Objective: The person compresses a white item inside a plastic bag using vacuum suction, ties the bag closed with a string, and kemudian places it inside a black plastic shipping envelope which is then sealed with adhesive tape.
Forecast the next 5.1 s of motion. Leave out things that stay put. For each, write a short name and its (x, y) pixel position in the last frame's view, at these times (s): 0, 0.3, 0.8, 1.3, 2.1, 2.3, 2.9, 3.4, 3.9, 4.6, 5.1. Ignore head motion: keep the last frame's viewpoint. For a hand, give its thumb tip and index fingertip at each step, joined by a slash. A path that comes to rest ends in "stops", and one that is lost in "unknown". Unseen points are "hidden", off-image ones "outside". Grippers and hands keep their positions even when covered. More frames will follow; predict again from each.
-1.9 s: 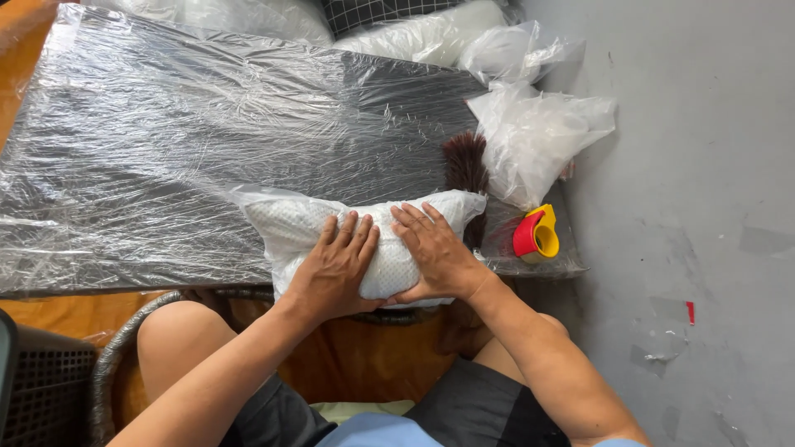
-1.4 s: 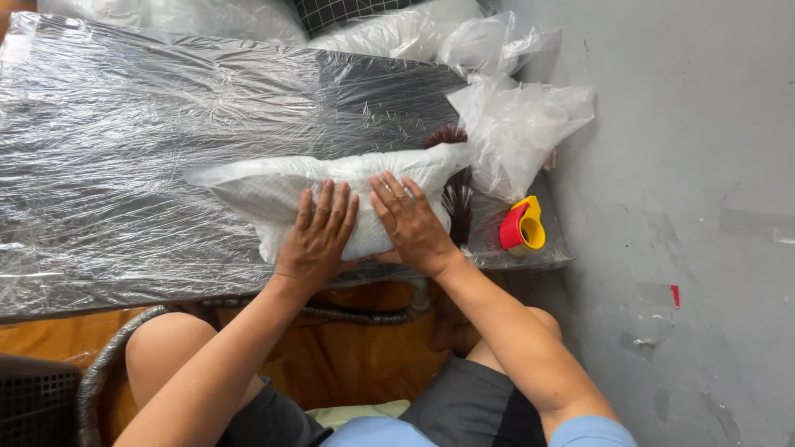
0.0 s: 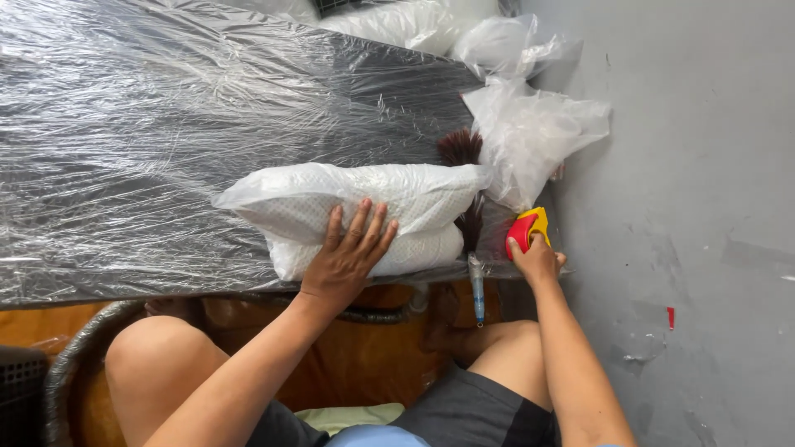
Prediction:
white pillow wrapped in clear plastic: (366, 217) (360, 216) (353, 216) (345, 218) (344, 214) (344, 203) (354, 207) (359, 225) (366, 229) (364, 229) (359, 226)
red and yellow tape dispenser: (527, 235) (539, 221) (417, 176) (367, 181) (369, 202) (376, 235) (400, 323) (396, 343) (401, 335) (398, 352) (534, 247)
left hand: (369, 259)/(397, 222) (368, 259)/(397, 221) (369, 258)/(395, 221) (371, 250)/(393, 219) (363, 234)/(373, 208) (359, 219)/(366, 195) (362, 226)/(370, 197) (389, 290)/(375, 232) (392, 286)/(377, 241) (392, 285)/(376, 237) (389, 283)/(376, 231)
right hand: (509, 241)/(530, 238) (540, 228)/(545, 238) (470, 135)/(455, 159) (401, 136)/(394, 162) (398, 181)/(388, 196) (415, 224)/(399, 236) (420, 335)/(409, 326) (413, 357)/(397, 355) (415, 326)/(394, 336) (419, 321)/(405, 340) (526, 250)/(530, 260)

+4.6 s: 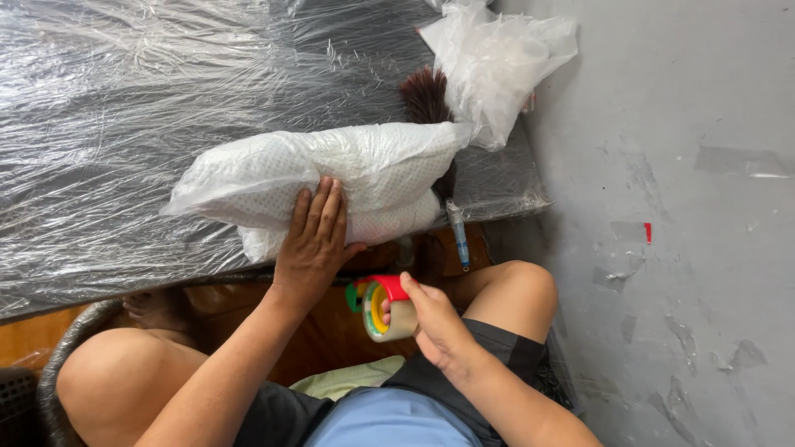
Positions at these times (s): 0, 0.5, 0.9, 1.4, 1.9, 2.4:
white pillow wrapped in clear plastic: (329, 186) (322, 184) (329, 180) (326, 183) (322, 175) (337, 161)
red and yellow tape dispenser: (384, 305) (511, 180) (490, 168) stops
left hand: (369, 241)/(342, 193) (365, 239)/(342, 187) (365, 239)/(342, 185) (363, 231)/(335, 179) (358, 232)/(351, 182) (299, 185)/(265, 180)
right hand: (401, 273)/(390, 293) (502, 186)/(507, 196) (495, 162)/(515, 147) (328, 149)/(327, 127) (324, 132)/(325, 119) (367, 135)/(385, 98)

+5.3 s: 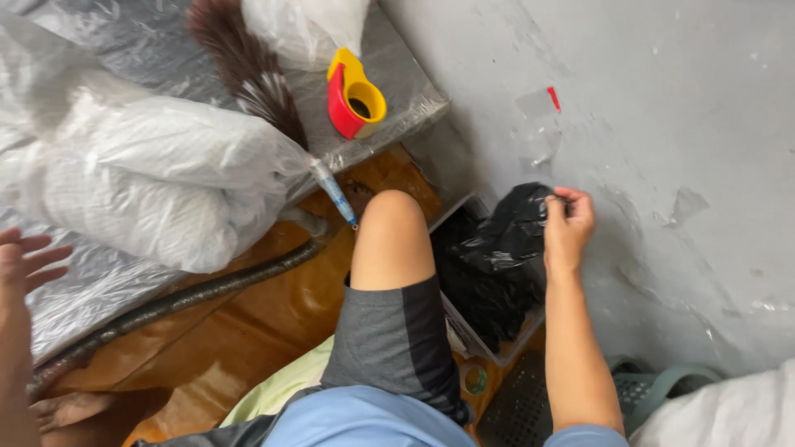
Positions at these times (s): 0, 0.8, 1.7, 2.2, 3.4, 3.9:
black plastic shipping envelope: (512, 227) outside (38, 259) outside outside outside
left hand: (5, 246)/(22, 229) outside outside outside outside outside
right hand: (553, 198)/(559, 191) (80, 327)/(78, 339) (148, 118)/(155, 61) outside outside outside

